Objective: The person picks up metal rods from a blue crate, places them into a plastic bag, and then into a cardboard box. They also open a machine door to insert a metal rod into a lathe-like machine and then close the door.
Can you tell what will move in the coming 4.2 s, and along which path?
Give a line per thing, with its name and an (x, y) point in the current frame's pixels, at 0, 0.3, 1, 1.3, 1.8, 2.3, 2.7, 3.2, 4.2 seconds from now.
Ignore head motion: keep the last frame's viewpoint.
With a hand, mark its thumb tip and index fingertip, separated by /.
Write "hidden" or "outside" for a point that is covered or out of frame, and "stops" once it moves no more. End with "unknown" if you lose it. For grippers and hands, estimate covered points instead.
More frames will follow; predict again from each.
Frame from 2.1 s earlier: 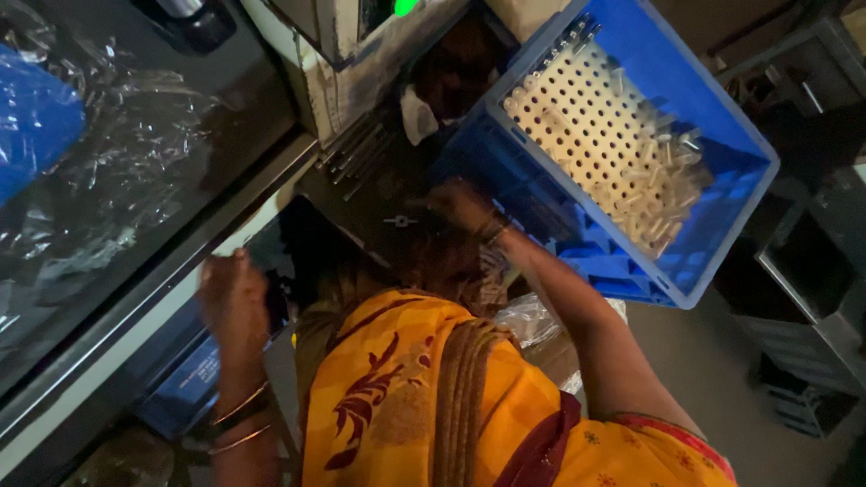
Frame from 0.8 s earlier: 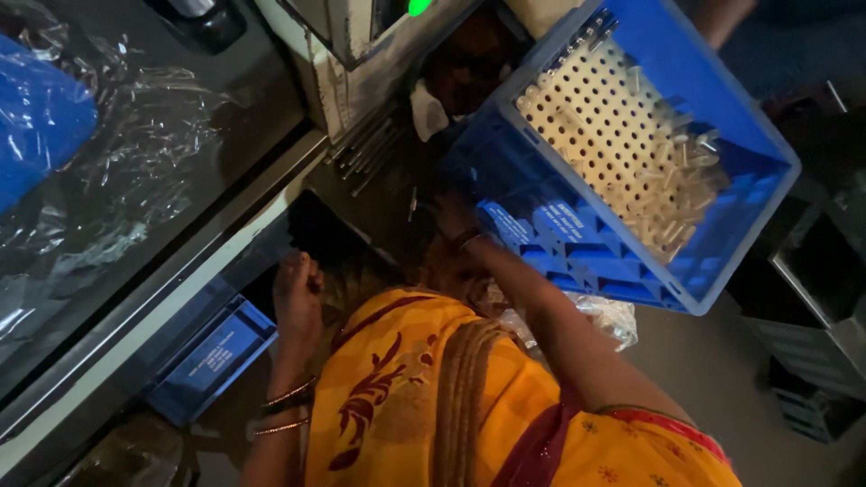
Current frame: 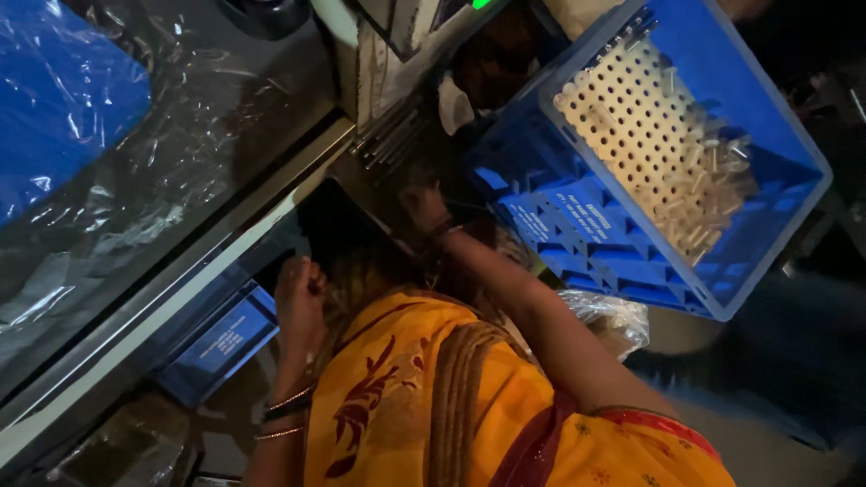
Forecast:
left hand: (304, 260)/(309, 269) (301, 268)/(308, 275) (309, 263)/(316, 274) (305, 298)/(300, 293) (273, 285)/(282, 289) (267, 286)/(275, 290) (245, 270)/(277, 264) (311, 225)/(352, 210) (363, 248)/(388, 253)
right hand: (404, 197)/(405, 193) (402, 185)/(396, 179) (368, 233)/(364, 213) (405, 129)/(412, 100) (410, 142)/(414, 112) (379, 172)/(378, 145) (402, 184)/(402, 156) (385, 229)/(374, 225) (497, 277)/(490, 257)

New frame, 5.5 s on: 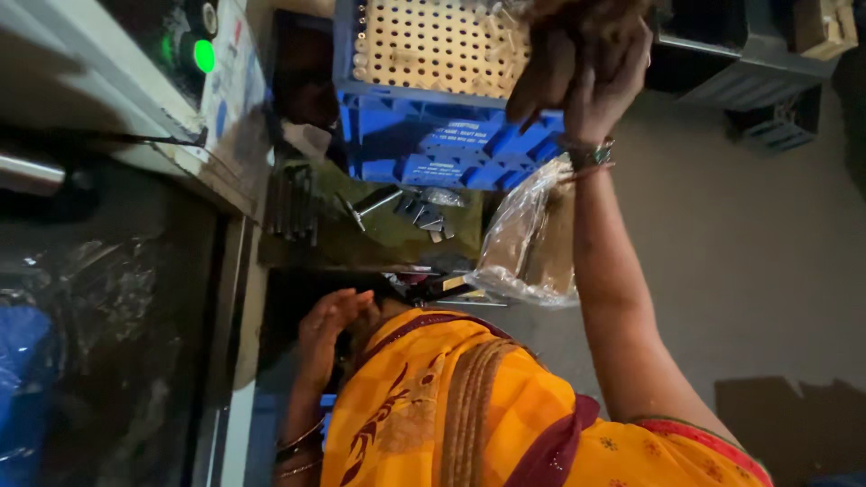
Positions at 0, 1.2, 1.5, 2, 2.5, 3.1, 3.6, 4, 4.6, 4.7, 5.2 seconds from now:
metal T-handle wrench: (357, 212) (357, 212) (357, 212) (357, 212) (332, 227) (300, 252) (311, 254) stops
brown cloth: (571, 47) (540, 97) stops
olive green sheet: hidden hidden hidden hidden hidden (372, 220) (372, 220) (405, 232) (402, 235) (408, 231) (458, 222)
small metal gauge block: (425, 216) (425, 216) (425, 216) (425, 216) (425, 216) (425, 216) (399, 226) (356, 198) (362, 205) (362, 205) hidden
left hand: (335, 305)/(353, 291) (334, 325)/(338, 315) (349, 316)/(353, 304) (339, 334)/(344, 321) (305, 360)/(310, 346) (281, 360)/(288, 349) (298, 346)/(304, 335) (297, 345)/(303, 336) (339, 323)/(345, 313) (356, 319)/(362, 309) (400, 180)/(402, 175)
right hand: (579, 49)/(617, 15) (407, 253)/(393, 230) (412, 248)/(388, 238) (387, 242)/(390, 208) (345, 223)/(328, 226) (321, 271)/(298, 246) (390, 248)/(392, 230) (364, 230)/(364, 212) (430, 222)/(423, 207) (423, 217)/(414, 202) (548, 273)/(550, 262)

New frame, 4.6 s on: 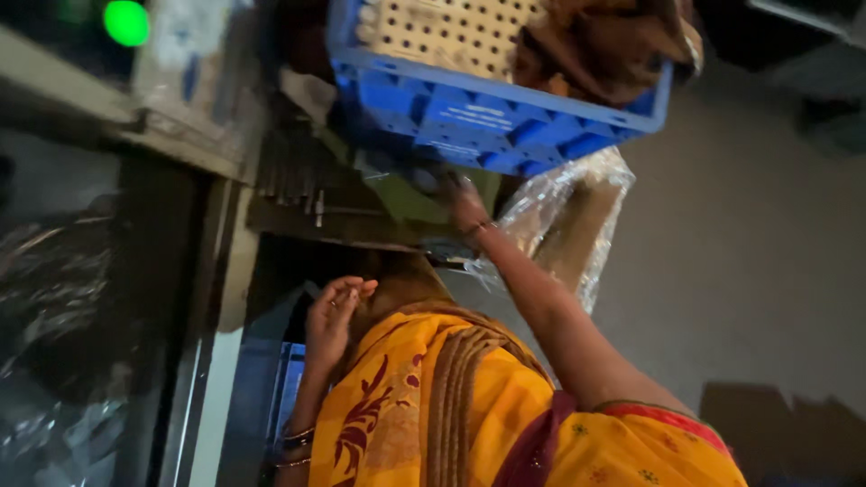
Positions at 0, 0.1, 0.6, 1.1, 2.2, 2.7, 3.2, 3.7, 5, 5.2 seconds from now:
olive green sheet: (419, 200) (427, 196) (481, 190) (481, 190) (481, 190) (481, 190) (481, 190) (481, 190) hidden hidden
clear pack of metal rods: hidden hidden hidden hidden hidden (576, 210) (608, 204) (439, 225) (465, 212) (465, 212)
left hand: (353, 293)/(360, 283) (371, 290)/(378, 280) (427, 148)/(430, 143) (418, 12)/(404, 21) (433, 10)/(416, 20) (427, 5)/(411, 25) (425, 6)/(412, 19) (415, 14)/(401, 30) (397, 34)/(406, 45) (398, 28)/(399, 49)
right hand: (449, 186)/(443, 169) (442, 181)/(434, 164) (571, 247)/(573, 235) (531, 256)/(552, 254) (545, 240)/(550, 250) (548, 231)/(563, 232) (605, 231)/(607, 214) (451, 221)/(462, 204) (565, 218)/(564, 218) (567, 217)/(567, 219)

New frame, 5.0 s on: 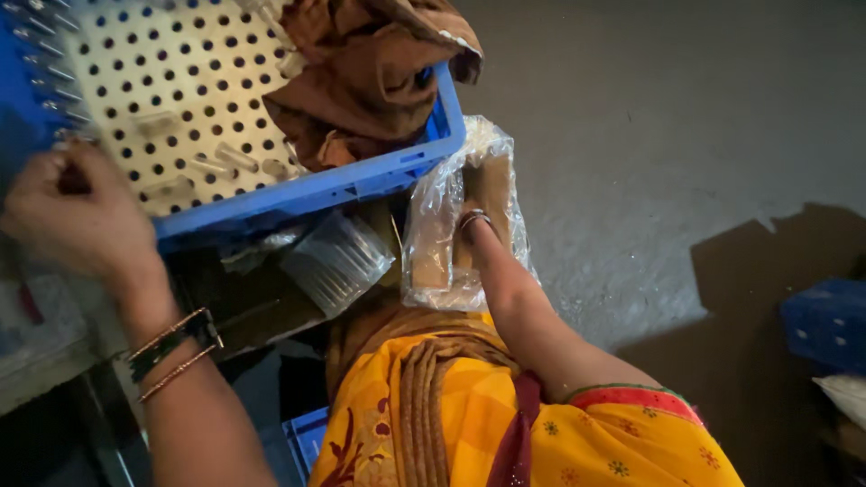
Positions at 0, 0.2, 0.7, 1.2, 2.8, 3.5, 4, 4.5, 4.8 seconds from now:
clear pack of metal rods: hidden hidden hidden (454, 243) (287, 274) hidden hidden hidden hidden
clear plastic bag: (463, 216) (463, 216) (463, 216) (463, 216) (520, 223) (340, 293) (324, 282) (328, 288) (347, 273)
small cardboard box: (463, 223) (463, 223) (463, 223) (463, 223) (518, 234) (312, 322) (300, 315) (294, 329) (283, 333)
left hand: (77, 164)/(103, 167) (77, 155)/(98, 174) (73, 122)/(87, 146) (67, 120)/(79, 142) (35, 108)/(47, 130) (196, 330)/(184, 304) (206, 309)/(199, 289) (297, 355)/(236, 312) (294, 331)/(296, 305)
right hand: (460, 205)/(461, 206) (462, 204)/(464, 205) (457, 192)/(469, 194) (494, 229)/(493, 230) (552, 220)/(558, 217) (318, 243)/(300, 222) (298, 357)/(262, 320) (431, 277)/(433, 255) (430, 271)/(440, 241)

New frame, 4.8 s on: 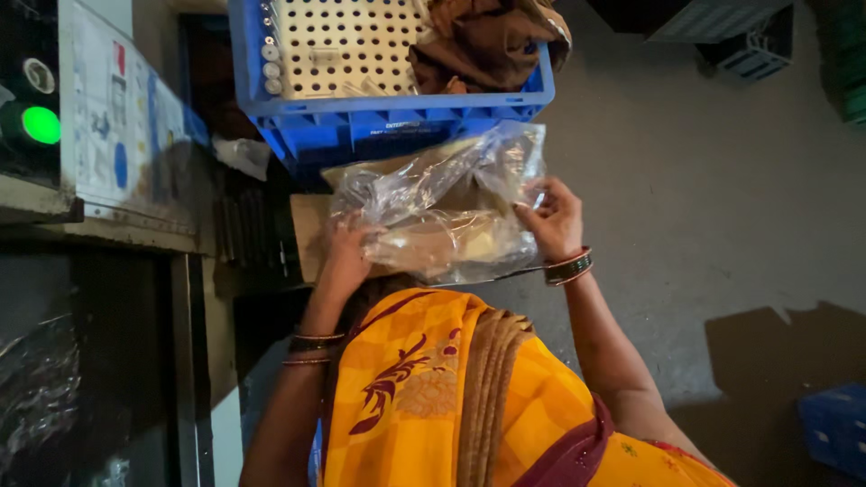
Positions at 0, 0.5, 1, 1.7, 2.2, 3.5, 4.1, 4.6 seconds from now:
clear plastic bag: (436, 206) (418, 195) (399, 191) (416, 197) (400, 218) (440, 221) (444, 234) (410, 231)
small cardboard box: (406, 227) (406, 227) (402, 204) (406, 212) (394, 217) (430, 221) (432, 219) (400, 209)
left hand: (372, 258)/(382, 230) (413, 211)/(367, 161) (378, 258)/(380, 240) (363, 250)/(374, 234) (367, 265)/(343, 241) (395, 200)/(383, 173) (449, 287)/(445, 264) (416, 301)/(406, 280)
right hand: (515, 207)/(525, 183) (443, 210)/(434, 196) (420, 220)/(415, 185) (390, 203)/(367, 196) (425, 186)/(426, 161) (458, 178)/(466, 169) (480, 206)/(487, 211) (455, 216)/(456, 216)

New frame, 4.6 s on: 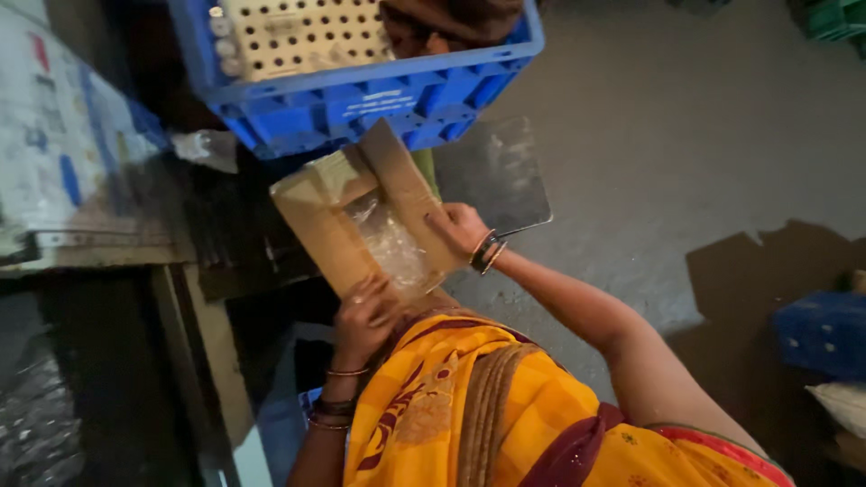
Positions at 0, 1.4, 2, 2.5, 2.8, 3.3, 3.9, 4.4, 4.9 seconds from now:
clear plastic bag: (387, 241) hidden (336, 246) hidden hidden hidden hidden hidden hidden
small cardboard box: (372, 223) (336, 243) (339, 245) (350, 248) (335, 241) (359, 234) (468, 202) (456, 187) (443, 183)
sliding machine door with window and steel handle: (88, 386) (88, 386) (88, 386) (88, 386) (88, 386) (88, 386) (88, 386) (88, 386) outside
left hand: (404, 312)/(391, 293) (321, 197)/(300, 173) (305, 186)/(297, 181) (299, 180)/(301, 171) (317, 196)/(309, 167) (338, 264)/(292, 219) (451, 209)/(426, 177) (256, 284)/(245, 263) outside
right hand: (430, 218)/(432, 216) (309, 214)/(284, 157) (323, 211)/(292, 183) (316, 237)/(302, 212) (321, 238)/(315, 230) (370, 224)/(366, 198) (501, 250)/(483, 245) (480, 226)/(476, 228) (456, 252)/(458, 245)

